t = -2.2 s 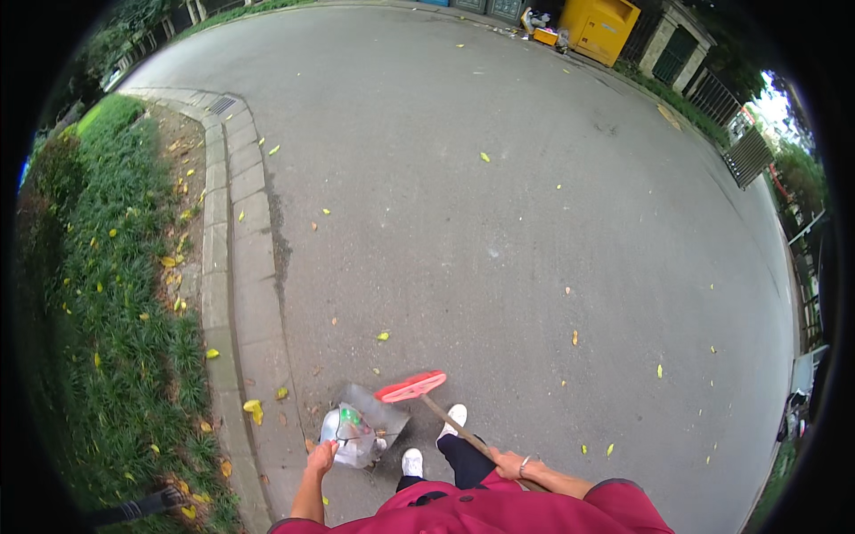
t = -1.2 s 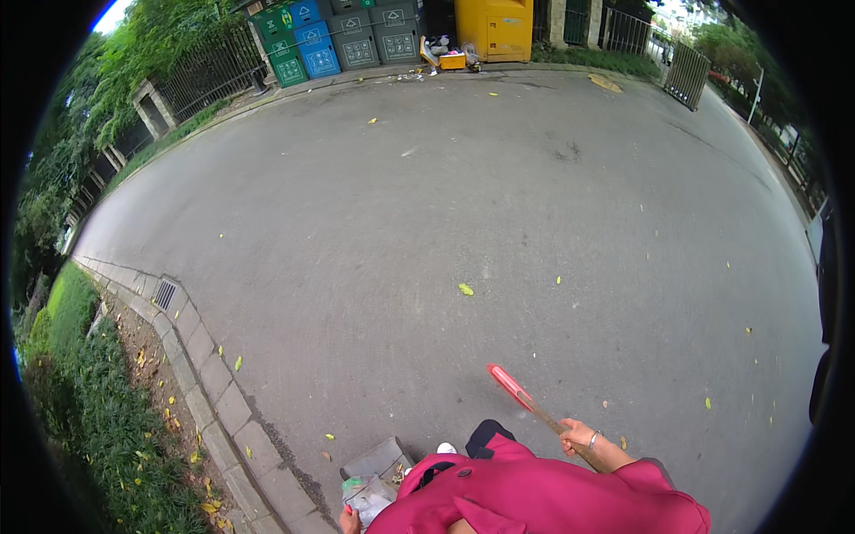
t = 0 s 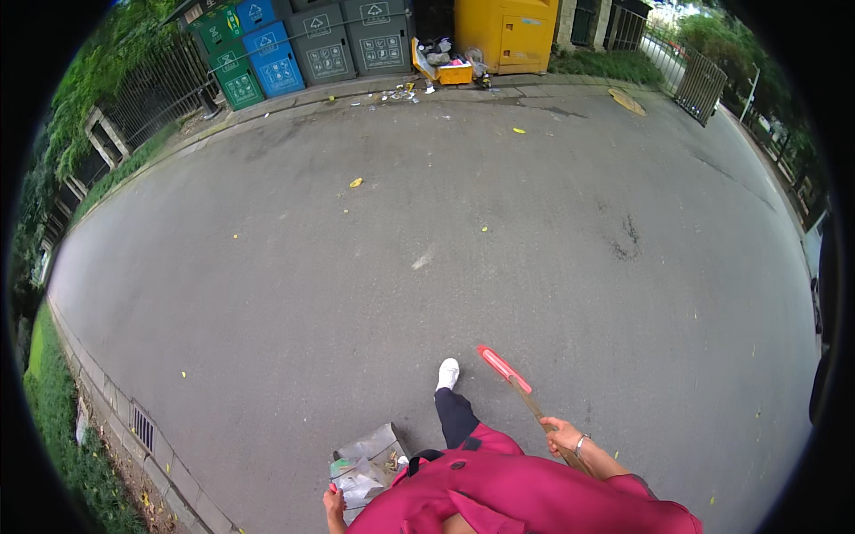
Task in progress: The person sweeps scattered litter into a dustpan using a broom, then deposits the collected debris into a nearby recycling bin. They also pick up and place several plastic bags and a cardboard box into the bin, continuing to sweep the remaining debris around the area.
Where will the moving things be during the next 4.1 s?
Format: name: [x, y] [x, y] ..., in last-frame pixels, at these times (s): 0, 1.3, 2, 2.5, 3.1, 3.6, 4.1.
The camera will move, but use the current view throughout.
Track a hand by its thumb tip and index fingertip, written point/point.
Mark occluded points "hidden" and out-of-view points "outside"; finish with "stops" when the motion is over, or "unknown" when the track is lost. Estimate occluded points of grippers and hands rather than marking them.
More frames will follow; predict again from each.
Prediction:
red broom with wooden handle: [521, 392] [453, 110] [461, 71] [468, 58] [464, 56] [461, 56] [452, 58]
metal dustpan with red grip: [371, 462] [356, 164] [388, 104] [400, 89] [400, 96] [399, 94] [391, 101]
clear trash bag with green and brown waste: [357, 481] [348, 162] [378, 98] [395, 85] [395, 96] [397, 93] [387, 103]
left hand: [339, 486]/[338, 490] [334, 162]/[332, 166] [366, 95]/[365, 97] [388, 85]/[388, 87] [377, 92]/[381, 97] [386, 92]/[387, 92] [379, 101]/[379, 103]
right hand: [547, 440]/[540, 420] [464, 120]/[462, 123] [470, 73]/[470, 76] [478, 56]/[480, 60] [476, 51]/[478, 55] [476, 51]/[475, 55] [472, 50]/[470, 54]

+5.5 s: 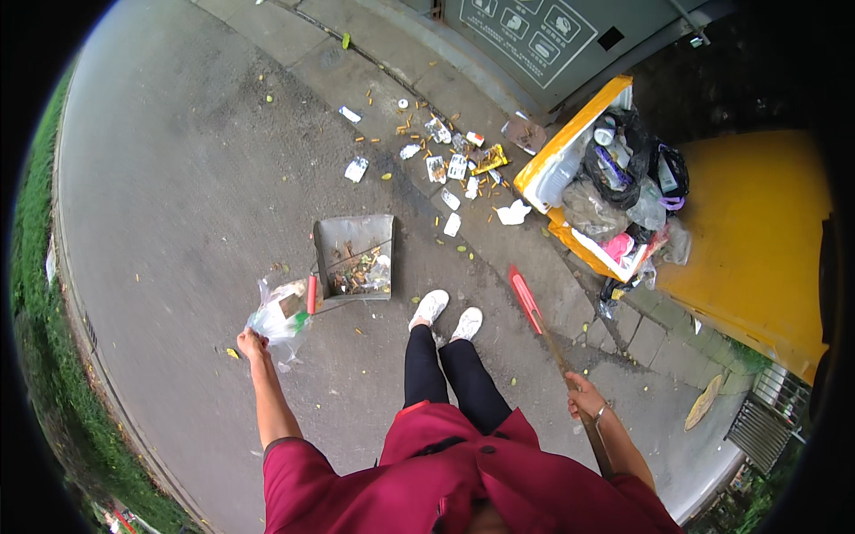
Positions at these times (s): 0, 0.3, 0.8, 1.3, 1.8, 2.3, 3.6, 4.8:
red broom with wooden handle: [549, 340] [524, 297] [464, 194] [429, 79] [455, 23] [467, 38] stops
clear trash bag with green and brown waste: [282, 316] [241, 315] [228, 269] [201, 179] [196, 141] outside hidden hidden
left hand: [247, 326]/[248, 331] [191, 315]/[194, 324] [159, 265]/[165, 271] [117, 182]/[119, 183] [148, 95]/[145, 102] outside unknown
right hand: [569, 397]/[568, 374] [565, 388]/[561, 359] [499, 276]/[493, 257] [449, 112]/[446, 109] outside outside unknown

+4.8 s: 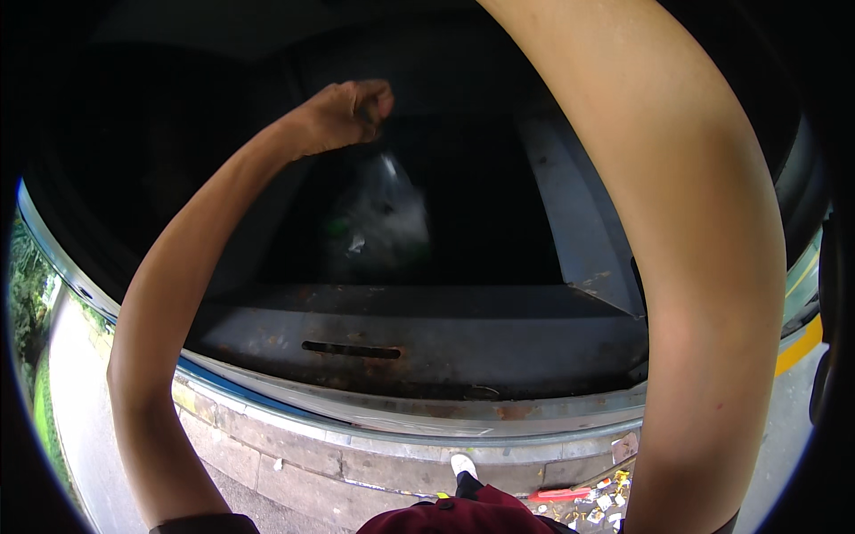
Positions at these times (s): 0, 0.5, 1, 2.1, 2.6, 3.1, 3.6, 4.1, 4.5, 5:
gray residual waste bin flap: [401, 33] [337, 71] hidden hidden hidden hidden hidden hidden hidden hidden
left hand: [372, 114]/[380, 106] [219, 77]/[239, 30] [305, 501]/[302, 482] outside outside unknown
right hand: outside [411, 10]/outside outside outside unknown

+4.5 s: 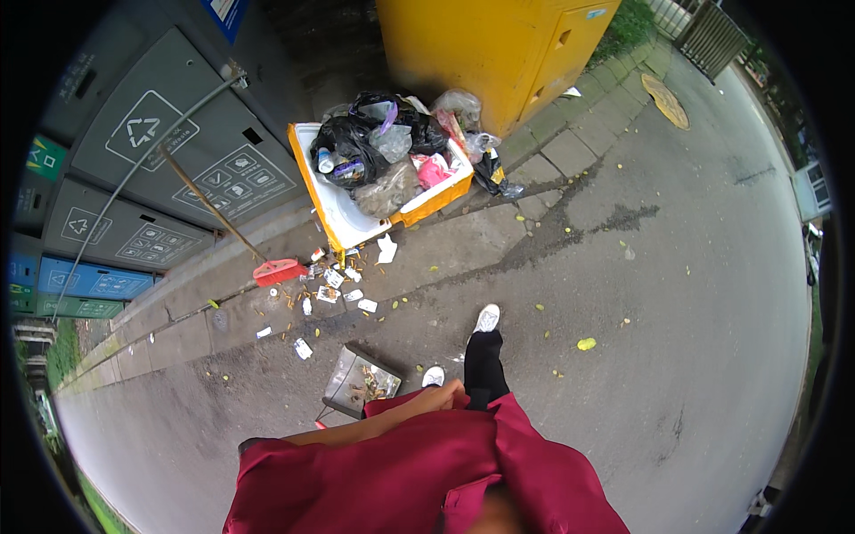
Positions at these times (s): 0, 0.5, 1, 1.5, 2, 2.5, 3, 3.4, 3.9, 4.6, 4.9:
yellow-taped foam box lid: [327, 194] [327, 194] [323, 186] [315, 181] [335, 126] [347, 115] [333, 129] [331, 133] [344, 118] [379, 111] [388, 114]
round clear plastic container: hidden hidden hidden hidden hidden [377, 160] [379, 158] [379, 152] [390, 99] [447, 61] [470, 66]
left hand: [462, 407]/[461, 399] [400, 292]/[393, 277] [342, 249]/[319, 242] [339, 236]/[326, 237] [357, 168]/[340, 172] [366, 165]/[348, 165] [355, 172]/[337, 174] [358, 169]/[342, 171] [374, 160]/[354, 160] [417, 135]/[408, 135] [422, 115]/[407, 110]
right hand: [530, 451]/[528, 447] [534, 273]/[531, 272] [429, 138]/[412, 132] [416, 123]/[402, 123] [437, 103]/[420, 98] [405, 174]/[391, 170] [401, 179]/[398, 178] [411, 143]/[408, 142] [429, 90]/[427, 88] [490, 65]/[483, 64] [515, 73]/[511, 71]

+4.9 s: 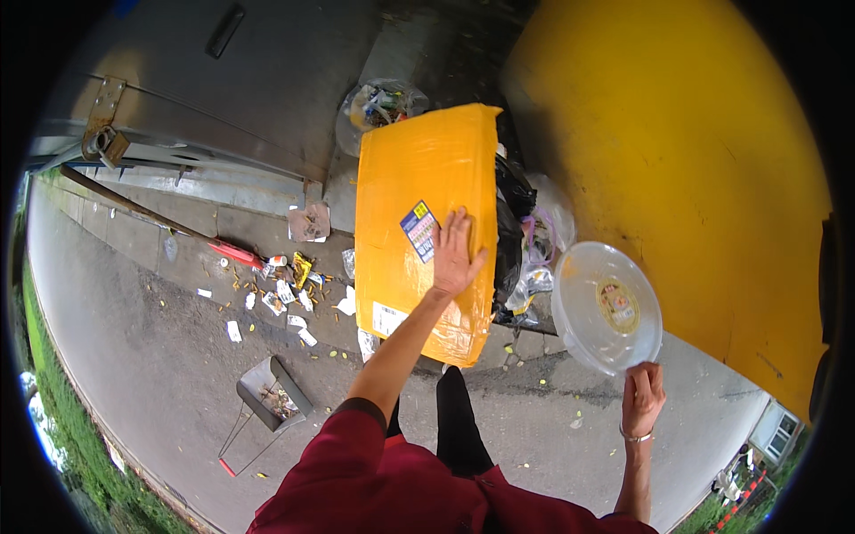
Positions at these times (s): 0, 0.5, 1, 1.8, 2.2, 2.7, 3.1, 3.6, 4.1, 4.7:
yellow-taped foam box lid: [427, 230] [438, 221] [458, 227] [453, 256] stops
round clear plastic container: [607, 307] [588, 331] [574, 377] [432, 240] [511, 340] [615, 316] [617, 294] stops
translucent trash bag with red print: [550, 227] [550, 227] [550, 227] [550, 227] [550, 227] [550, 227] [539, 245] [585, 305] [553, 368] [479, 396]
left hand: [484, 248]/[469, 220] [498, 259]/[490, 231] [494, 247]/[488, 222] [355, 303]/[353, 291] [349, 384]/[346, 374] [483, 399]/[483, 394] [542, 272]/[535, 267] [552, 349]/[549, 347] [498, 420]/[498, 419] [415, 416]/[418, 415]
right hand: [635, 377]/[634, 377] [618, 387]/[619, 382] [597, 413]/[600, 411] [492, 274]/[497, 281] [566, 393]/[565, 398] [624, 334]/[625, 333] [583, 374]/[581, 369] [571, 281]/[564, 267] [550, 362]/[545, 361] [508, 382]/[503, 366]

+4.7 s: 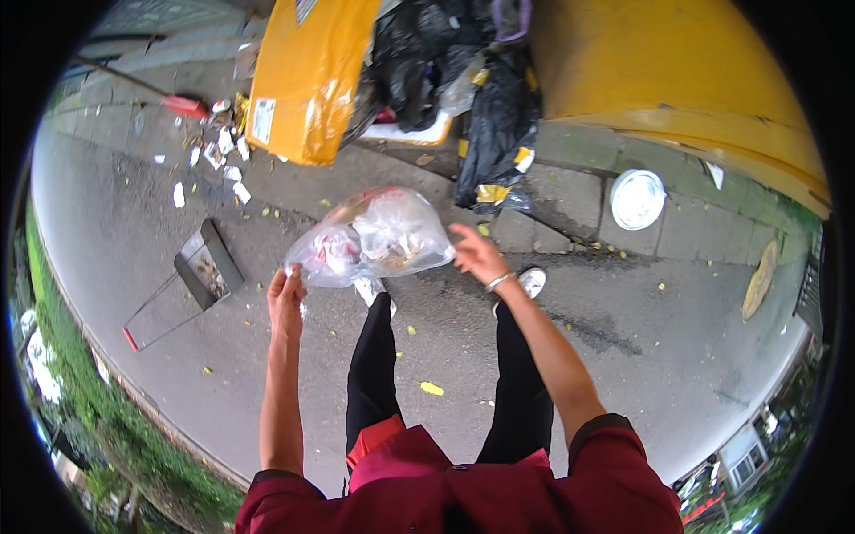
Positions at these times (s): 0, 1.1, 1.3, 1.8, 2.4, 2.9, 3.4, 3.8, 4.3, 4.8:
translucent trash bag with red print: [374, 236] [313, 298] [301, 304] [296, 316] [279, 324] [300, 306] [313, 287] [334, 274] [332, 283] [337, 268]
black plastic bag with yellow tape: [500, 133] [484, 222] [502, 255] [399, 331] [243, 371] [353, 265] [366, 297] [322, 308] stops
left hand: [295, 272]/[301, 271] [319, 323]/[316, 296] [311, 324]/[308, 296] [293, 322]/[299, 289] [282, 319]/[293, 287] [284, 309]/[289, 274] [309, 275]/[297, 244] [296, 294]/[285, 261] [292, 287]/[269, 259] [290, 271]/[270, 245]
right hand: [457, 253]/[452, 226] [552, 229]/[552, 206] [587, 260]/[579, 241] [561, 403]/[537, 397] [326, 312]/[322, 311] [384, 283]/[381, 281] [390, 279]/[388, 277] [363, 220]/[359, 216] [360, 224]/[356, 217] [391, 243]/[378, 231]

